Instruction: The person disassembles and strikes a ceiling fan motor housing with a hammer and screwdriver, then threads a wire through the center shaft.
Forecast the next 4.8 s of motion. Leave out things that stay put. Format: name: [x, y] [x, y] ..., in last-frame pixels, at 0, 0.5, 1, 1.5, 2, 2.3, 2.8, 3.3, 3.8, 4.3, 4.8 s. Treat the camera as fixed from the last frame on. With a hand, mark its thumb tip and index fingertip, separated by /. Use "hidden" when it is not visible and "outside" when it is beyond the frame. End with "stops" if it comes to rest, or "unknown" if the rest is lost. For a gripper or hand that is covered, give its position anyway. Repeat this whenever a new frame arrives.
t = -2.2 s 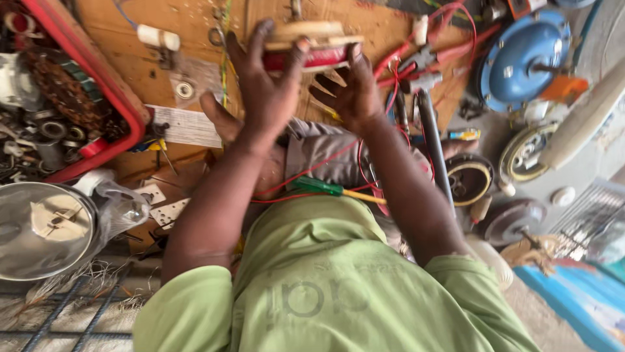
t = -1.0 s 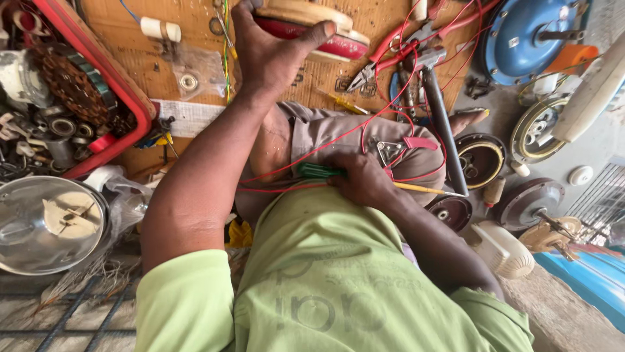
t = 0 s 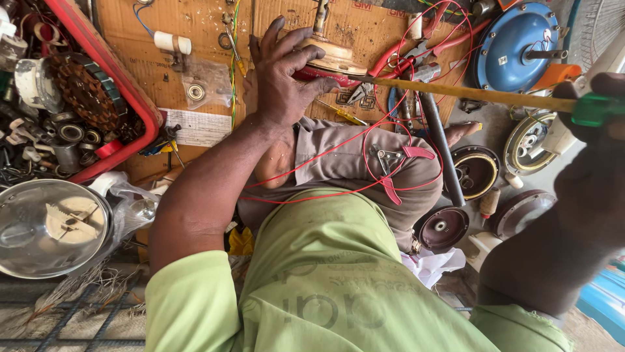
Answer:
red and cream ceiling fan motor housing: [327, 65] [327, 55] [325, 51] [317, 31] [322, 38] [322, 39] [314, 64] [270, 52] [259, 51] [256, 53] [252, 59]
long yellow screwdriver with green handle: [518, 100] [510, 87] [522, 70] [473, 88] [489, 62] [480, 75] [495, 55] [524, 96] [469, 102] [463, 108] [418, 156]
left hand: [335, 89]/[321, 59] [334, 73]/[313, 42] [334, 71]/[312, 39] [325, 35]/[298, 10] [322, 13]/[304, 7] [316, 17]/[298, 11] [324, 55]/[300, 29] [232, 37]/[214, 9] [268, 74]/[192, 18] [254, 68]/[198, 29] [247, 83]/[188, 50]
right hand: [584, 130]/[588, 104] [575, 95]/[581, 82] [593, 91]/[592, 79] [577, 133]/[553, 99] [614, 136]/[557, 64] [579, 123]/[559, 65] [601, 75]/[592, 54] [621, 121]/[614, 111] [570, 124]/[600, 117] [547, 138]/[578, 128] [481, 194]/[516, 200]

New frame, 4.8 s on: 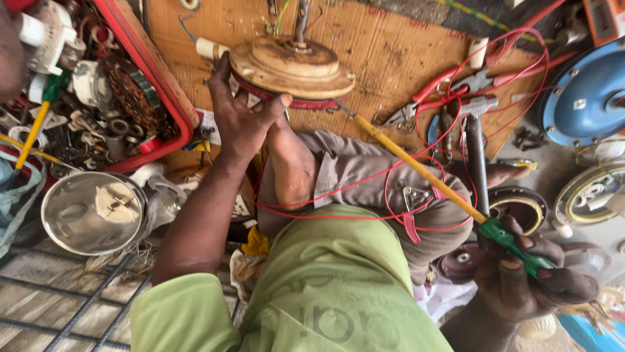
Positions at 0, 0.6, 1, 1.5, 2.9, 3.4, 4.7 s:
red and cream ceiling fan motor housing: [291, 73] [299, 49] [326, 42] [353, 22] [339, 45] stops
long yellow screwdriver with green handle: [454, 197] [471, 154] [593, 148] [393, 241] [414, 228] [556, 310] [458, 58]
small metal screwdriver with yellow sleeve: hidden hidden hidden hidden [223, 59] [173, 70] [229, 63]
left hand: [282, 100]/[230, 57] [284, 53]/[255, 36] [325, 44]/[300, 1] [357, 47]/outside [250, 59]/[246, 49] [205, 62]/[198, 47] [250, 57]/[251, 45]
right hand: [517, 256]/[559, 273] [542, 232]/[567, 234] outside [403, 188]/[396, 164] [410, 217]/[424, 215] [562, 294]/[555, 263] [441, 59]/[458, 41]

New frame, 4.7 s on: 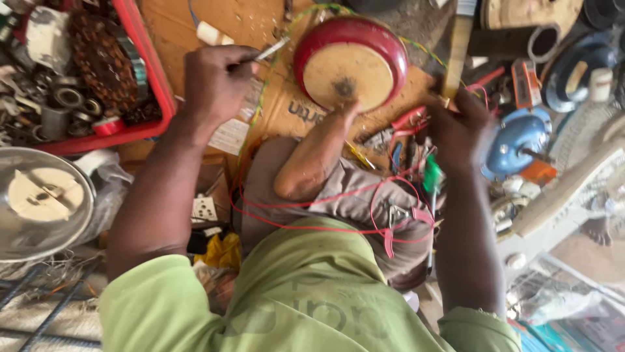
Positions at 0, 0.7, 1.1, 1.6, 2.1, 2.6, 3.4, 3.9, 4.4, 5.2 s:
red and cream ceiling fan motor housing: [350, 66] [367, 81] [369, 84] [364, 77] [361, 69] stops
long yellow screwdriver with green handle: [447, 98] [437, 71] [439, 73] [426, 66] [420, 65] [454, 156] [462, 135] [455, 157] [491, 130] [484, 110]
small metal screwdriver with yellow sleeve: [256, 58] [282, 55] [286, 68] [271, 61] [254, 54] [237, 46] [236, 47] [228, 46] [239, 39] [253, 34]
left hand: [259, 57]/[263, 45] [291, 54]/[296, 52] [293, 71]/[299, 65] [304, 68]/[302, 67] [297, 52]/[295, 43] [279, 47]/[284, 41] [249, 52]/[254, 50] [244, 57]/[258, 54] [241, 46]/[260, 45] [277, 58]/[293, 51]
right hand: [429, 96]/[441, 85] [405, 93]/[420, 56] [409, 96]/[423, 56] [382, 77]/[409, 37] [371, 65]/[405, 18] [454, 161]/[453, 147] [443, 137]/[439, 126] [442, 154]/[440, 142] [485, 133]/[482, 123] [488, 110]/[482, 102]

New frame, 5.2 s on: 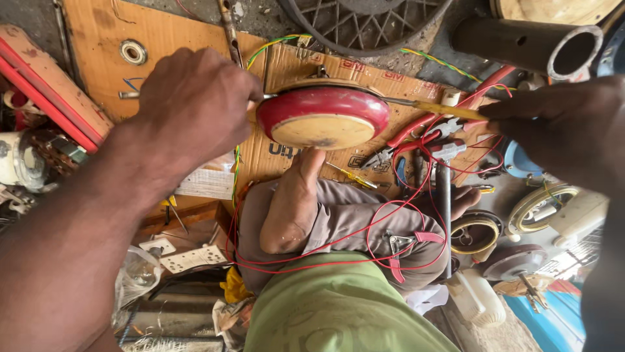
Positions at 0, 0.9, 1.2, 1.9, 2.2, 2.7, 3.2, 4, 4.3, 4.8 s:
long yellow screwdriver with green handle: [498, 118] [497, 189] [531, 124] [520, 93] [509, 101] [508, 178] [504, 117] [551, 105] [519, 161] [468, 187]
small metal screwdriver with yellow sleeve: [200, 96] [224, 119] [239, 89] [218, 94] [242, 95] [261, 100] [259, 89] [256, 74] [208, 76] [191, 82]
left hand: [233, 114]/[251, 98] [260, 107]/[262, 102] [250, 96]/[263, 81] [247, 101]/[259, 96] [247, 108]/[261, 93] [261, 117]/[276, 99] [278, 84]/[276, 79] [250, 82]/[267, 73] [221, 88]/[231, 77] [194, 90]/[203, 77]
right hand: [504, 118]/[497, 107] [457, 145]/[449, 135] [487, 116]/[482, 101] [513, 95]/[503, 81] [488, 101]/[475, 90] [468, 149]/[449, 131] [494, 120]/[488, 107] [495, 106]/[483, 87] [499, 155]/[498, 141] [447, 178]/[442, 166]

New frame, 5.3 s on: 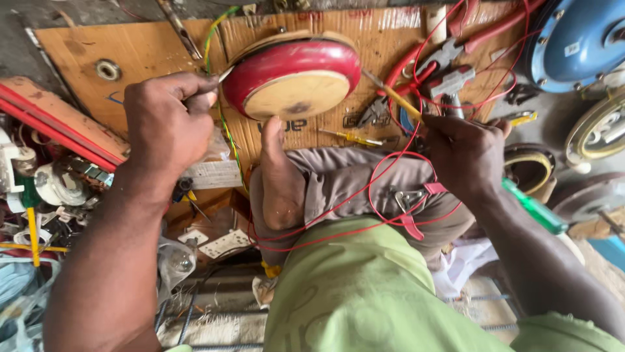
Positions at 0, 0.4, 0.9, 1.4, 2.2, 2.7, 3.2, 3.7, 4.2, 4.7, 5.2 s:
red and cream ceiling fan motor housing: [291, 78] [291, 78] [291, 78] [281, 75] [298, 93] [296, 77] [300, 72] [300, 72] [300, 72] [306, 67] [330, 54]
long yellow screwdriver with green handle: [459, 150] [485, 97] [450, 136] [356, 44] [370, 62] [365, 46] outside [525, 72] [498, 54] [420, 15] [436, 13]
small metal screwdriver with yellow sleeve: [203, 93] [179, 80] [220, 107] [253, 126] [229, 72] [248, 40] [210, 91] [225, 88] [221, 96] [231, 78] [243, 92]
left hand: [205, 93]/[210, 82] [184, 83]/[189, 68] [224, 90]/[238, 116] [215, 58]/[259, 64] [272, 68]/[248, 90] [272, 18]/[262, 46] [222, 72]/[223, 58] [238, 74]/[240, 67] [238, 86]/[243, 82] [246, 72]/[254, 60] [255, 80]/[259, 70]
right hand: [430, 127]/[429, 116] [464, 96]/[462, 81] [434, 151]/[434, 128] [328, 66]/outside [323, 81]/[340, 36] [304, 27]/[327, 42] [467, 9]/outside [520, 74]/[519, 56] [500, 61]/[497, 46] [388, 36]/[391, 24] [423, 19]/[413, 11]

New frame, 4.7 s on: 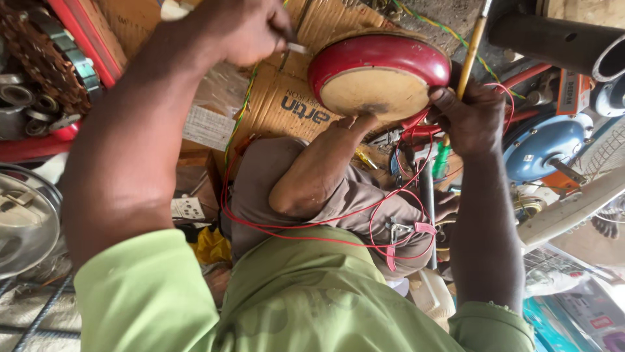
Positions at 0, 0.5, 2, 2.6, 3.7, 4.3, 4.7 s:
red and cream ceiling fan motor housing: [379, 76] [396, 76] [376, 74] [373, 74] [363, 78] stops
long yellow screwdriver with green handle: [462, 86] [469, 91] [454, 83] [449, 89] [511, 152] [460, 174] [454, 173]
small metal screwdriver with yellow sleeve: [278, 42] [293, 63] [289, 47] [286, 50] [225, 38] [263, 28] [262, 22]
left hand: [299, 46]/[310, 39] [314, 59]/[322, 52] [299, 53]/[317, 44] [300, 47]/[306, 37] [243, 53]/[254, 43] [275, 41]/[284, 32] [273, 30]/[283, 25]
right hand: [431, 87]/[433, 80] [457, 89]/[452, 80] [429, 74]/[429, 64] [429, 71]/[434, 59] [477, 141]/[480, 127] [437, 162]/[438, 150] [431, 158]/[433, 149]

